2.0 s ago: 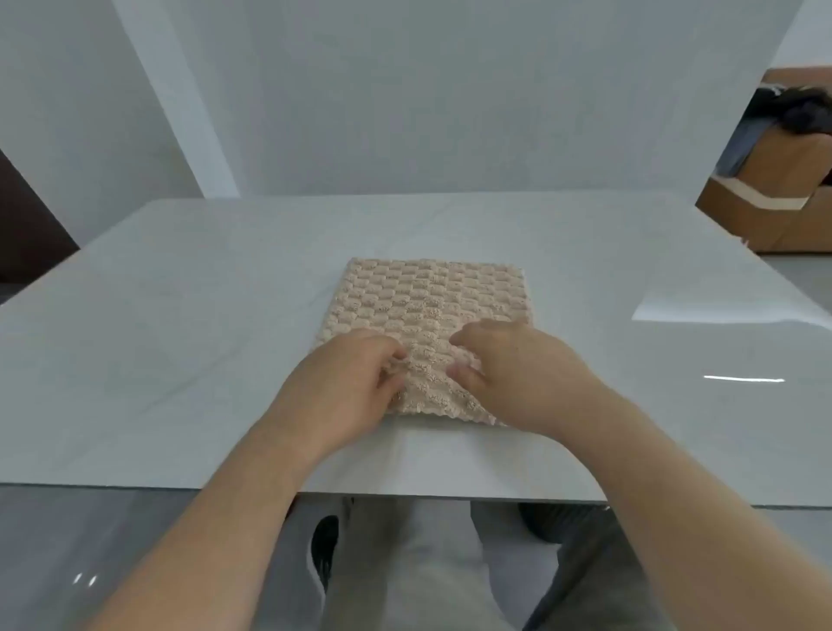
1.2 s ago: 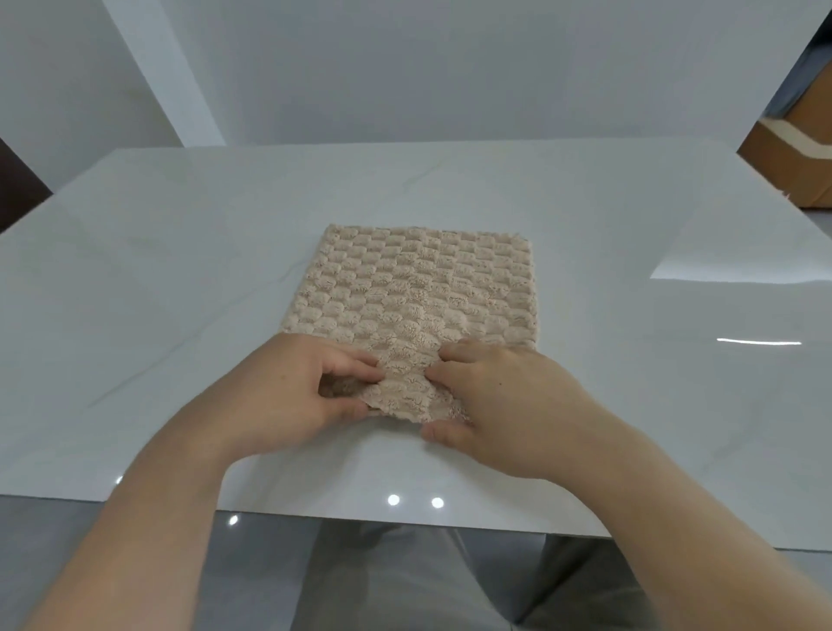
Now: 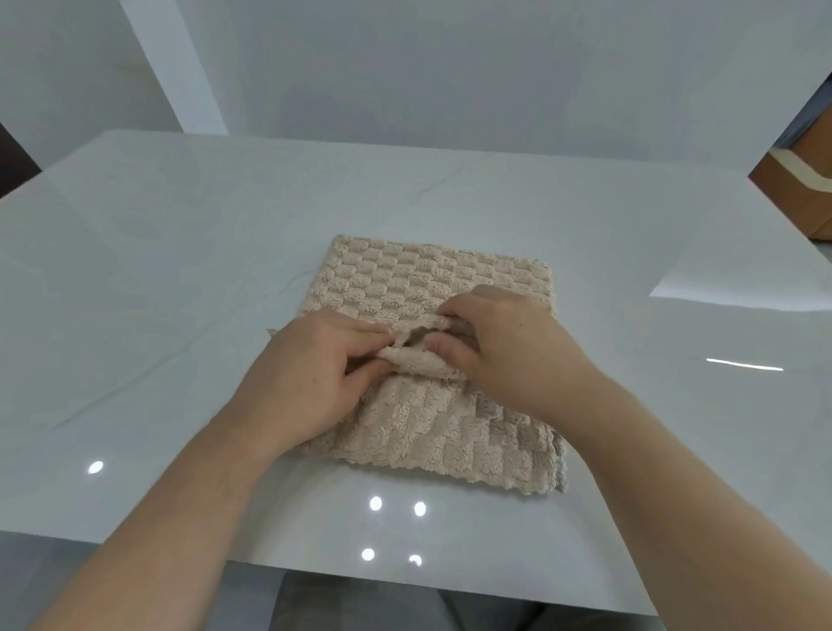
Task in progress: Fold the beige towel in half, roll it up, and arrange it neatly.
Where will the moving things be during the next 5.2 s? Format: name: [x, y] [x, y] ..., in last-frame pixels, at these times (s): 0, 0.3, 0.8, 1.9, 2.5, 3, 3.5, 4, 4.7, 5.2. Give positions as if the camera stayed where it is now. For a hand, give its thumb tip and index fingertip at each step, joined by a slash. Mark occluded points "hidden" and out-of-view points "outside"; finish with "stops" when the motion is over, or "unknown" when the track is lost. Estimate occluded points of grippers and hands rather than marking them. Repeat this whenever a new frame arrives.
beige textured towel: [428, 303] [428, 296] [420, 283] [425, 240] [499, 209] [667, 292] [707, 343] [681, 326] [681, 314] [680, 308]
left hand: [390, 366]/[403, 334] [386, 311]/[403, 301] [360, 296]/[396, 266] [396, 233]/[402, 218] [454, 210]/[466, 195] [630, 323]/[641, 300] [677, 373]/[648, 329] [635, 324]/[635, 261] [622, 244]/[621, 230] [617, 212]/[615, 223]
right hand: [423, 331]/[437, 320] [442, 351]/[444, 333] [417, 324]/[445, 287] [424, 273]/[453, 252] [509, 242]/[515, 229] [698, 308]/[685, 286] [728, 341]/[737, 334] [713, 325]/[718, 287] [750, 283]/[765, 262] [798, 258]/[757, 251]

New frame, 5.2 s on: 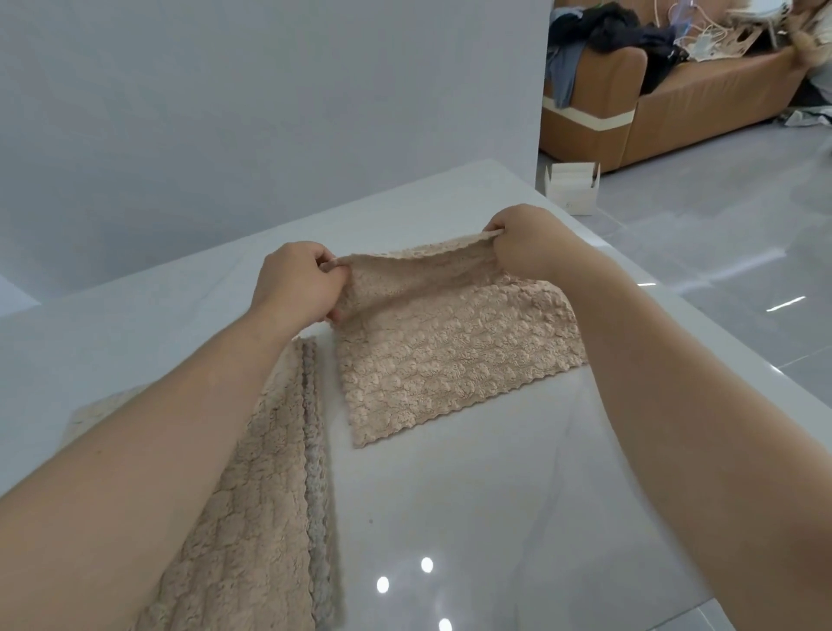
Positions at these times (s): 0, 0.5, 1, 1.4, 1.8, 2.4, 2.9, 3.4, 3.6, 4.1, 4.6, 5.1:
beige textured towel: [442, 325] [447, 337] [456, 352] [455, 347] [456, 351] [451, 353] [451, 356] [455, 358] [455, 358] [455, 358] [455, 358] [462, 347]
left hand: [340, 266]/[345, 276] [362, 300]/[359, 299] [376, 397]/[369, 393] [389, 427]/[383, 416] [387, 426]/[381, 428] [377, 438]/[375, 438] [404, 391]/[395, 376] [440, 340]/[430, 307] [439, 344]/[419, 308] [424, 346]/[374, 316] [481, 371]/[450, 303] [478, 372]/[449, 303]
right hand: [512, 239]/[487, 243] [532, 252]/[512, 247] [576, 305]/[546, 300] [565, 301]/[557, 316] [575, 306]/[558, 313] [569, 320]/[558, 329] [569, 316]/[556, 303] [452, 330]/[453, 296] [475, 316]/[485, 284] [510, 293]/[534, 272] [513, 266]/[539, 262] [521, 320]/[557, 312]

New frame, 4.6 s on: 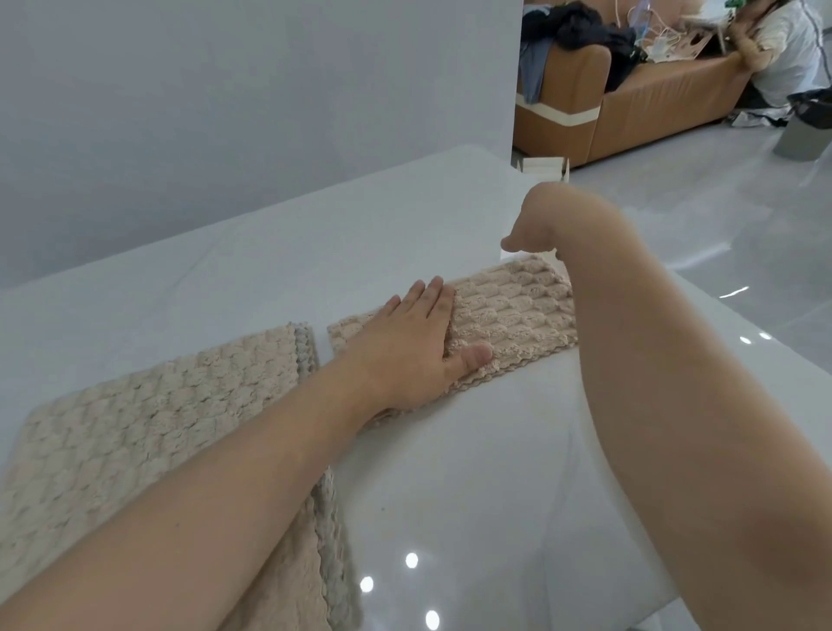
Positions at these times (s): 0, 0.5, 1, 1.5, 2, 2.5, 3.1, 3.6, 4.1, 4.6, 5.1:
beige textured towel: [471, 325] [470, 321] [464, 310] [452, 310] [392, 352] [390, 370] [395, 380] [394, 388] [393, 361] [375, 355] [343, 341]
left hand: [487, 347]/[448, 281] [484, 348]/[447, 282] [487, 352]/[445, 281] [492, 350]/[459, 285] [335, 268]/[338, 278] [340, 271]/[334, 303] [336, 313]/[337, 313] [339, 319]/[344, 319] [342, 309]/[340, 318] [316, 332]/[347, 308] [345, 282]/[339, 292]
right hand: [510, 243]/[535, 239] [521, 297]/[557, 288] [472, 251]/[508, 251] [417, 239]/[447, 232] [361, 291]/[352, 246] [360, 351]/[354, 305] [354, 382]/[356, 371] [371, 397]/[322, 408] [398, 301]/[413, 294] [402, 288]/[408, 287] [394, 271]/[407, 263]

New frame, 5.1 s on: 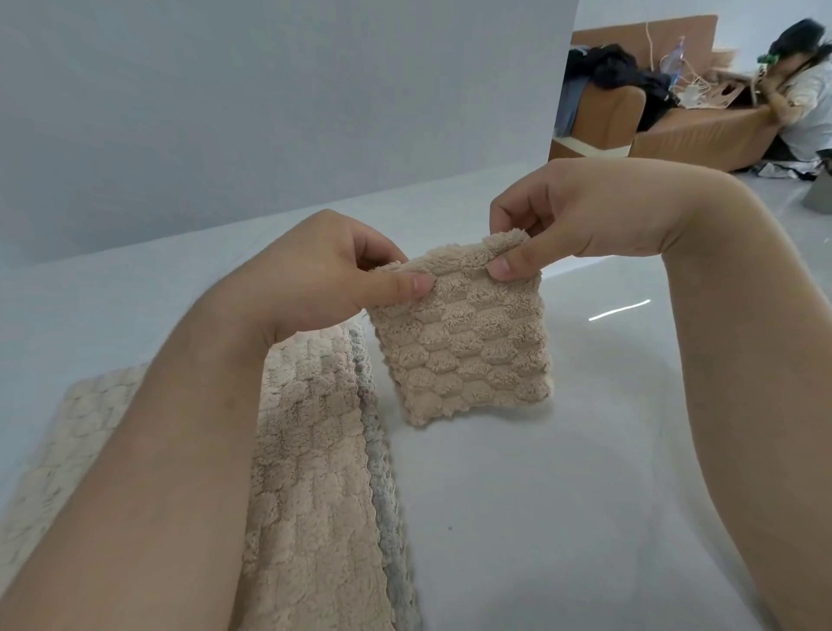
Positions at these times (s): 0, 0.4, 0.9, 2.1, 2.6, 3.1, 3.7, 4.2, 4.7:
beige textured towel: [465, 333] [448, 319] [434, 290] [424, 252] [414, 261] [393, 259] [408, 270] [488, 240] [490, 215]
left hand: [443, 276]/[427, 288] [422, 284]/[404, 280] [402, 245]/[386, 202] [364, 176]/[378, 203] [351, 205]/[368, 233] [340, 190]/[333, 239] [358, 225]/[331, 223] [444, 234]/[453, 212] [448, 214]/[447, 201]
right hand: [493, 270]/[499, 264] [466, 263]/[509, 263] [459, 239]/[539, 219] [450, 176]/[451, 183] [430, 167]/[440, 201] [438, 186]/[454, 219] [447, 221]/[448, 257] [506, 206]/[522, 210] [514, 198]/[515, 186]

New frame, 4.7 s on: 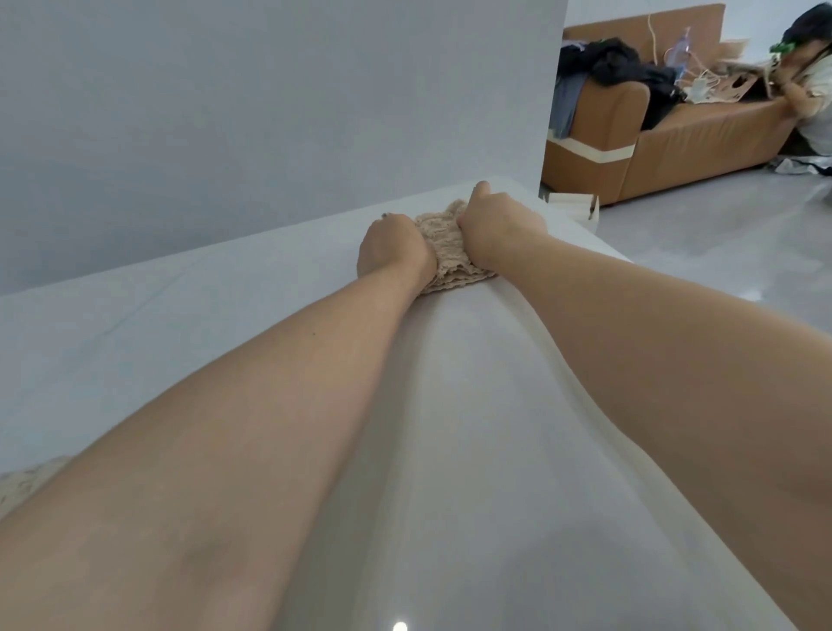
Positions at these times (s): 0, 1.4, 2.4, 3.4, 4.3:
beige textured towel: [447, 250] [430, 254] [413, 284] stops
beige textured towel: [23, 487] [23, 487] [23, 487] [23, 487] [115, 625]
left hand: [400, 246]/[402, 229] [397, 251]/[386, 244] outside/[32, 504] outside outside
right hand: [482, 223]/[485, 208] [454, 214]/[458, 183] [159, 457]/[190, 414] [185, 473]/[198, 449] [140, 490]/[103, 479]

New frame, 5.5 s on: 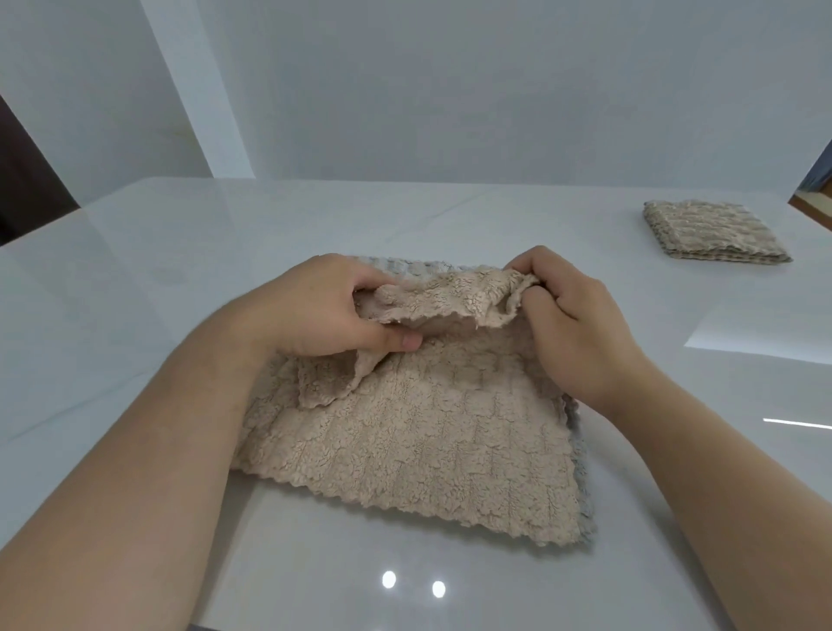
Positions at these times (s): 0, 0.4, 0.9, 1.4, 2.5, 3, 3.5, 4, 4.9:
beige textured towel: [422, 377] [417, 374] [435, 339] [448, 306] [448, 317] [440, 321] stops
left hand: [423, 346]/[412, 317] [432, 289]/[425, 293] [399, 367]/[386, 333] [384, 275]/[360, 239] [384, 274]/[384, 281] [342, 258]/[343, 272] [349, 324]/[341, 307] [341, 339]/[338, 320] [365, 278]/[331, 310]
right hand: [531, 288]/[502, 297] [465, 353]/[501, 352] [505, 284]/[530, 267] [542, 287]/[569, 255] [566, 286]/[539, 274] [561, 283]/[567, 316] [546, 329]/[536, 346] [544, 350]/[532, 353] [537, 327]/[551, 334]

